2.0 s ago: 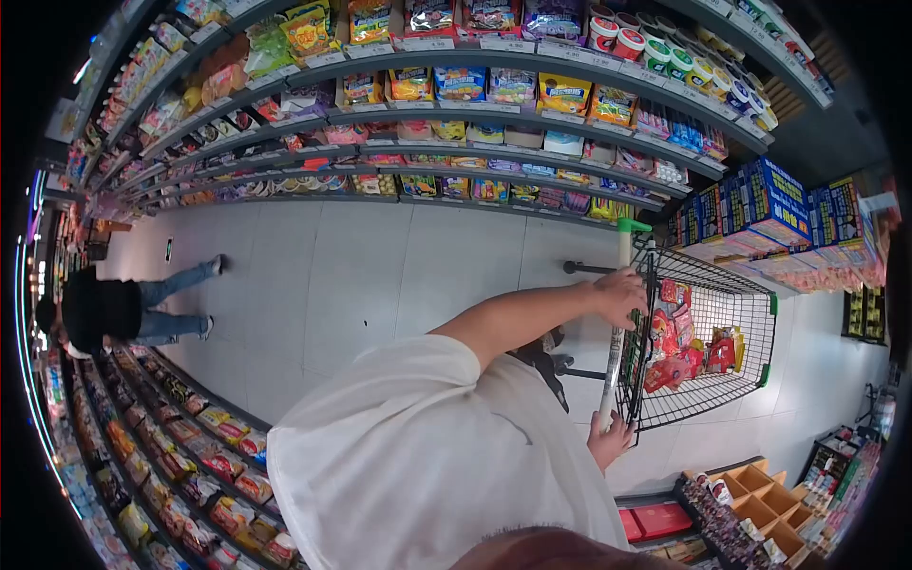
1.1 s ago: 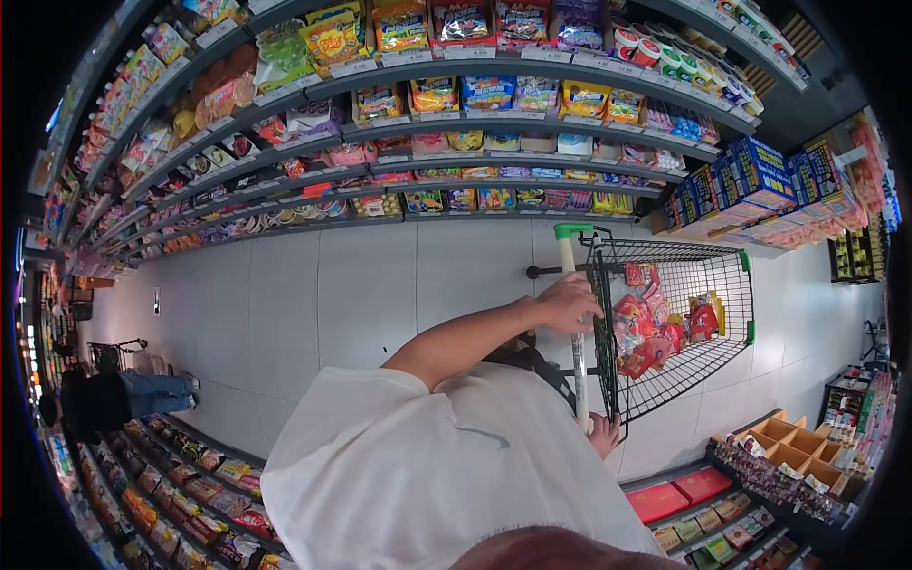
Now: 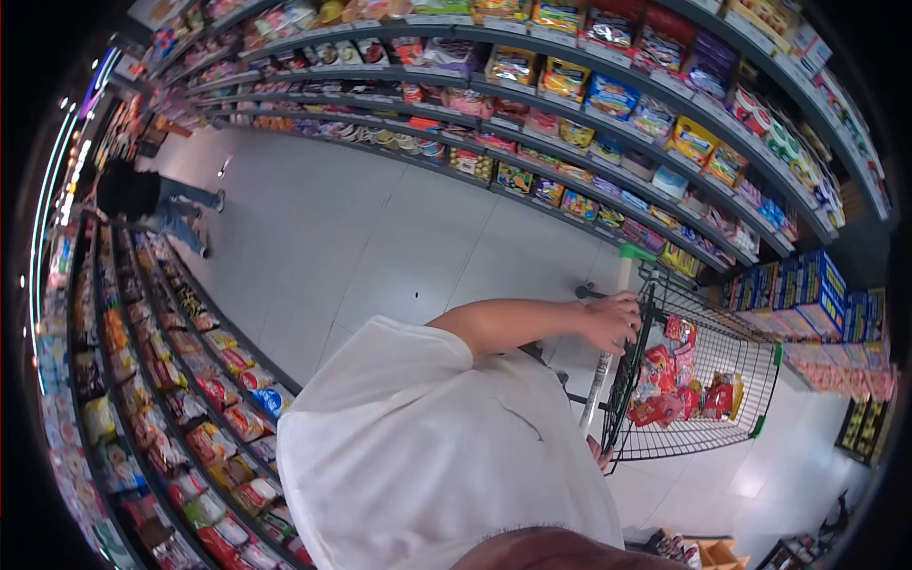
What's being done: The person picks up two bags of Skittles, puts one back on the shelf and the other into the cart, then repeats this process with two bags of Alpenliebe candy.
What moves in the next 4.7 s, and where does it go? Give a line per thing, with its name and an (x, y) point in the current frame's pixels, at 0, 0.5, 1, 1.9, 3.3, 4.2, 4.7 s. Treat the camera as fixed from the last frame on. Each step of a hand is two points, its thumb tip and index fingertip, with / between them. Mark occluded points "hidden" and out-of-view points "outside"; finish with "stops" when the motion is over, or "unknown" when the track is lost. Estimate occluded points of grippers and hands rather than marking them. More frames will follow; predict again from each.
shopping cart with green trim: (687, 378) (692, 374) (703, 357) (685, 314) (633, 288) (584, 246) (590, 254)
left hand: (618, 354)/(630, 344) (633, 350)/(642, 338) (639, 333)/(650, 323) (613, 247)/(615, 244) (526, 227)/(556, 222) (470, 65)/(487, 60) (510, 169)/(536, 160)
right hand: (567, 438)/(585, 437) (581, 427)/(599, 423) (585, 397)/(603, 396) (566, 344)/(587, 355) (512, 306)/(536, 322) (473, 194)/(496, 196) (460, 199)/(479, 212)

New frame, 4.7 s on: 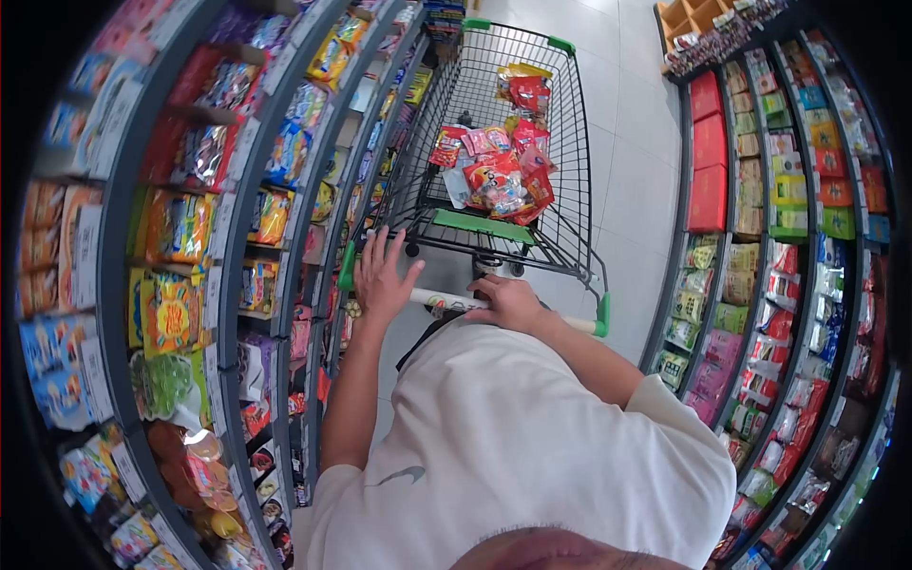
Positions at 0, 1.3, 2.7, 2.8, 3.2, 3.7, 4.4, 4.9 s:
shopping cart with green trim: (492, 164) (501, 117) (510, 134) stops
pink Skittles bag: (482, 141) (480, 121) (437, 207) (426, 228) (386, 297) (362, 297) (387, 267) (392, 275)
pink Skittles bag: (493, 140) (499, 117) (455, 166) (444, 183) (390, 256) (396, 245) (433, 233) (456, 207)
left hand: (418, 263)/(401, 233) (457, 208)/(445, 181) (420, 216)/(426, 206) (405, 240)/(418, 228) (394, 311)/(388, 295) (375, 313)/(373, 301) (381, 284)/(392, 276) (370, 293)/(386, 277)
right hand: (470, 315)/(476, 292) (489, 119)/(486, 124) (455, 202)/(446, 187) (446, 220)/(437, 205) (414, 293)/(403, 268) (420, 262)/(410, 240) (457, 244)/(445, 226) (477, 222)/(471, 201)

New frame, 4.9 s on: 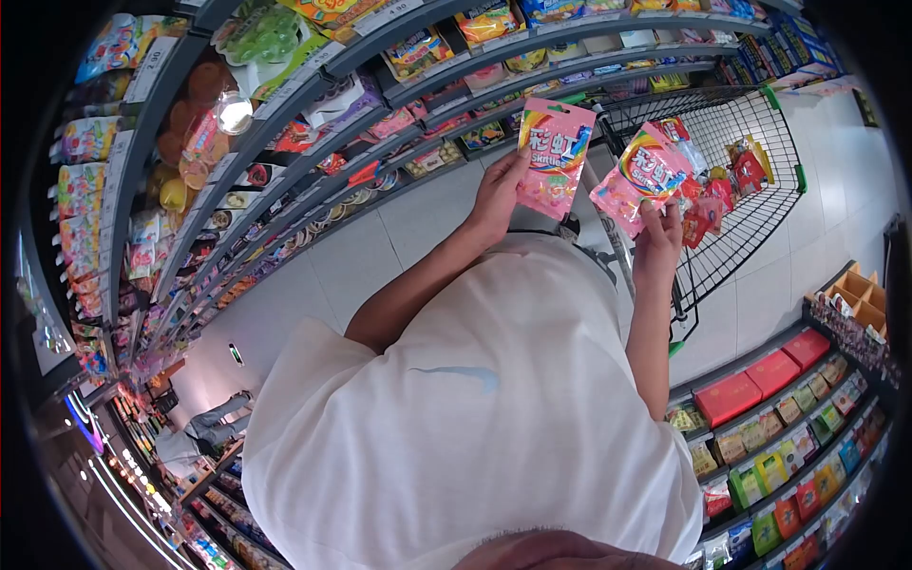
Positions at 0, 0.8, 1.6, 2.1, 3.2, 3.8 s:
pink Skittles bag: (551, 157) (551, 147) (550, 129) (539, 136) (548, 170) (519, 182)
pink Skittles bag: (641, 178) (630, 179) (571, 170) (578, 177) (567, 172) (524, 174)
left hand: (522, 147)/(543, 152) (511, 145)/(531, 149) (545, 171)/(539, 150) (539, 168)/(541, 155) (545, 173)/(539, 151) (526, 195)/(526, 175)
right hand: (646, 204)/(655, 188) (644, 205)/(643, 188) (569, 195)/(578, 169) (583, 192)/(591, 182) (564, 202)/(576, 179) (563, 196)/(574, 176)

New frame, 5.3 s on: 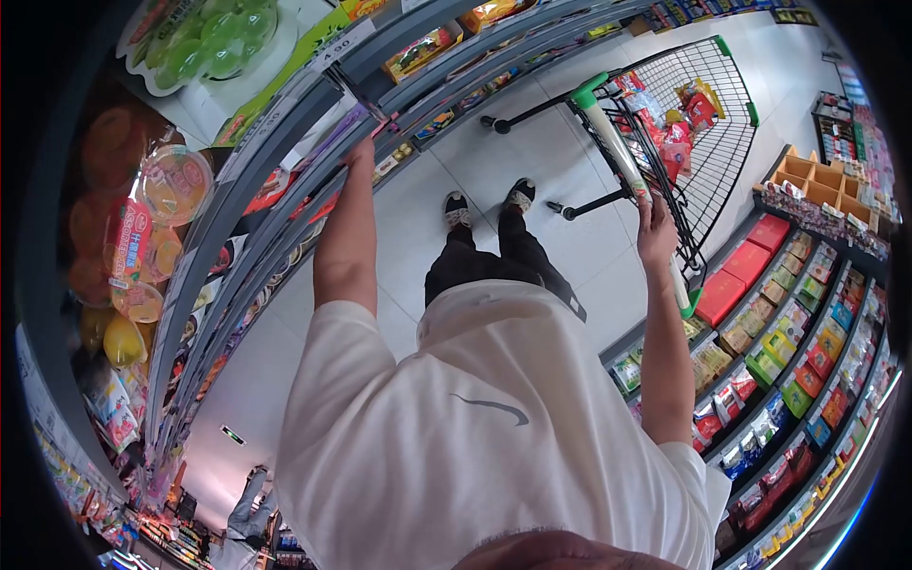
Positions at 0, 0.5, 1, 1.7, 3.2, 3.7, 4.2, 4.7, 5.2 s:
shopping cart with green trim: (670, 142) (666, 142) (668, 149) (690, 196) (681, 182) (677, 179) (670, 181) (677, 161) (672, 135)
pink Skittles bag: (385, 125) (388, 123) (366, 131) stops
red Skittles bag: (626, 84) (626, 84) (626, 84) (626, 84) (626, 84) (626, 84) (626, 84) (626, 84) (604, 113)
red and clear candy bag: (714, 192) (714, 192) (714, 192) (714, 192) (605, 200) (596, 156) (614, 168) (605, 159) hidden
left hand: (364, 121)/(353, 122) (372, 121)/(352, 129) (384, 163)/(378, 163) (481, 135)/(470, 122) (549, 159)/(549, 144) (548, 157)/(549, 141) (545, 156)/(545, 141) (556, 156)/(563, 140) (559, 151)/(566, 132)
right hand: (644, 198)/(650, 190) (638, 202)/(644, 193) (636, 205)/(644, 199) (617, 258)/(630, 242) (609, 197)/(627, 203) (602, 178)/(609, 171) (618, 184)/(622, 181) (612, 131)/(609, 134) (592, 117)/(594, 121)

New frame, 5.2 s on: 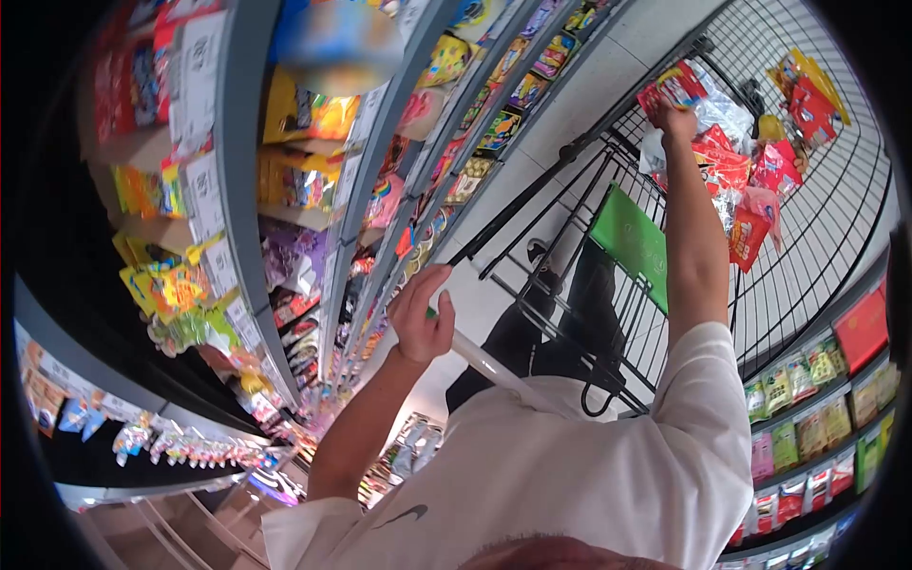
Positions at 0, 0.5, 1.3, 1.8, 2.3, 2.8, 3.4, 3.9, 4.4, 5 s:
shopping cart with green trim: (684, 192) (650, 291) (590, 383) stops
red Skittles bag: (674, 88) (681, 233) (364, 455) (328, 439) (319, 443) (320, 445) (321, 443) (316, 446) (332, 460) (340, 467)
red Skittles bag: (658, 97) (659, 212) (408, 398) (347, 387) (335, 388) (335, 393) (333, 392) (329, 394) (338, 407) (349, 420)
left hand: (444, 291)/(444, 267) (433, 299)/(430, 280) (409, 430)/(408, 402) (367, 407)/(357, 384) (357, 409)/(345, 385) (357, 413)/(345, 389) (356, 410)/(345, 390) (352, 414)/(340, 393) (362, 430)/(350, 406) (349, 426)/(349, 415)
right hand: (663, 96)/(668, 101) (683, 208)/(678, 209) (436, 409)/(435, 393) (353, 556)/(343, 549) outside outside outside (352, 471)/(357, 462) (379, 428)/(384, 412) (386, 427)/(386, 416)

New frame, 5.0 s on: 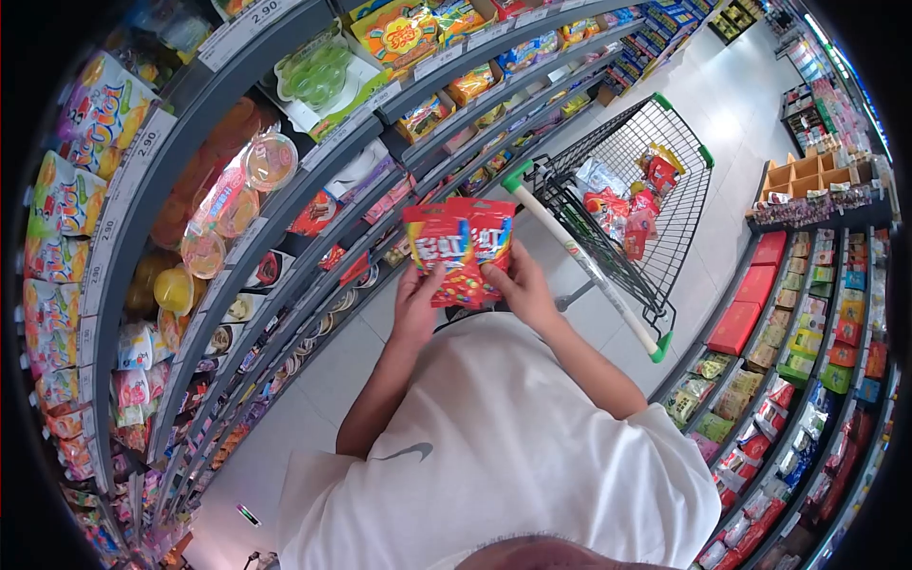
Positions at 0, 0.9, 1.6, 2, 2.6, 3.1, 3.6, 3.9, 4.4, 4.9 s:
shopping cart with green trim: (624, 211) (624, 211) (624, 211) (624, 211) (624, 211) (624, 211) (616, 208) (608, 199) stops
red Skittles bag: (487, 245) (421, 255) (503, 240) (501, 251) (462, 270) (443, 281) (361, 266) (356, 248) (345, 246) (348, 255)
red Skittles bag: (442, 254) (475, 250) (432, 257) (442, 265) (464, 278) (446, 289) (357, 269) (354, 251) (342, 249) (345, 257)
left hand: (438, 264)/(441, 249) (458, 283)/(430, 249) (444, 276)/(397, 231) (452, 283)/(407, 237) (463, 292)/(410, 251) (449, 297)/(439, 279) (369, 268)/(360, 262) (355, 251)/(350, 243) (354, 231)/(346, 233) (343, 234)/(336, 240)
right hand: (488, 264)/(489, 252) (494, 267)/(497, 256) (519, 256)/(520, 249) (512, 267)/(515, 259) (483, 297)/(484, 275) (482, 290)/(480, 270) (583, 252)/(583, 241) (581, 270)/(584, 249) stops

